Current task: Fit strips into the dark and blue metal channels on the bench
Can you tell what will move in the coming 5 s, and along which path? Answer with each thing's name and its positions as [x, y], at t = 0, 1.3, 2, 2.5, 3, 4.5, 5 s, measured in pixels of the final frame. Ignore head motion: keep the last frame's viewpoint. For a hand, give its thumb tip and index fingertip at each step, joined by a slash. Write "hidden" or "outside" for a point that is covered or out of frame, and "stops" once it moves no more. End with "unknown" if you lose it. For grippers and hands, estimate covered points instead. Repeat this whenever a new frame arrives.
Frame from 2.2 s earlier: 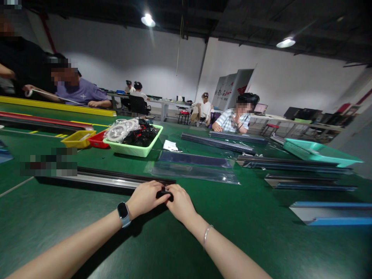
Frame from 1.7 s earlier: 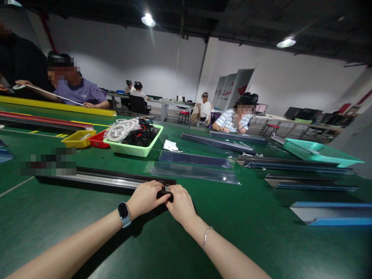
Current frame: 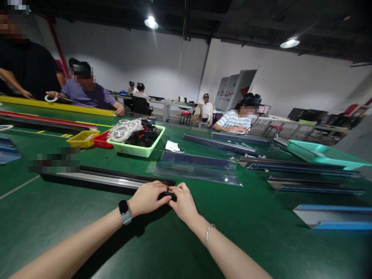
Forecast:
long black metal channel with strip: [114, 181] [122, 186] [135, 187] [147, 189] [158, 190] [172, 190] [172, 190]
left hand: [170, 197]/[170, 194] [160, 200]/[166, 193] [174, 202]/[178, 199] [177, 203]/[177, 200] [171, 202]/[171, 196] [186, 200]/[183, 195] [181, 199]/[178, 194]
right hand: [170, 198]/[168, 189] [178, 202]/[178, 191] [181, 204]/[179, 195] [194, 206]/[191, 197] [205, 206]/[202, 196] [205, 204]/[202, 192] [207, 204]/[208, 198]

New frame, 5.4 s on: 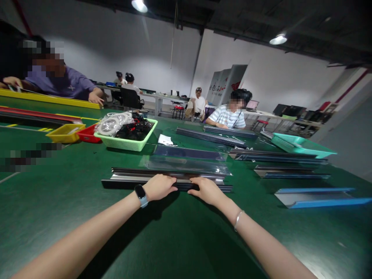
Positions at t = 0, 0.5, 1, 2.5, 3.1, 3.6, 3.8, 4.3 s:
long black metal channel with strip: [168, 181] [172, 181] [174, 181] [183, 182] [187, 182] [187, 182] [187, 183] [192, 183]
right hand: [189, 192]/[189, 182] [194, 190]/[194, 182] [198, 193]/[198, 187] [196, 192]/[197, 187] [185, 192]/[182, 181] unknown

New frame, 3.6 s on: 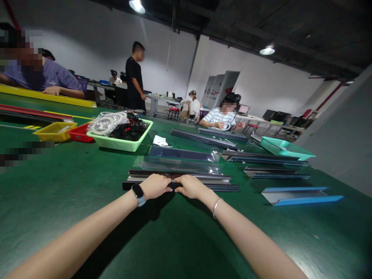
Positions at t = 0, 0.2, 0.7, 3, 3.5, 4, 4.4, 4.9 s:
long black metal channel with strip: [181, 182] [181, 183] [186, 183] [195, 184] [199, 184] [202, 183] [204, 183] [206, 184]
left hand: [171, 190]/[172, 184] [168, 192]/[170, 185] [168, 190]/[167, 186] [169, 190]/[169, 186] [162, 192]/[165, 186] [165, 190]/[165, 185] [168, 189]/[169, 186] [168, 190]/[168, 187]

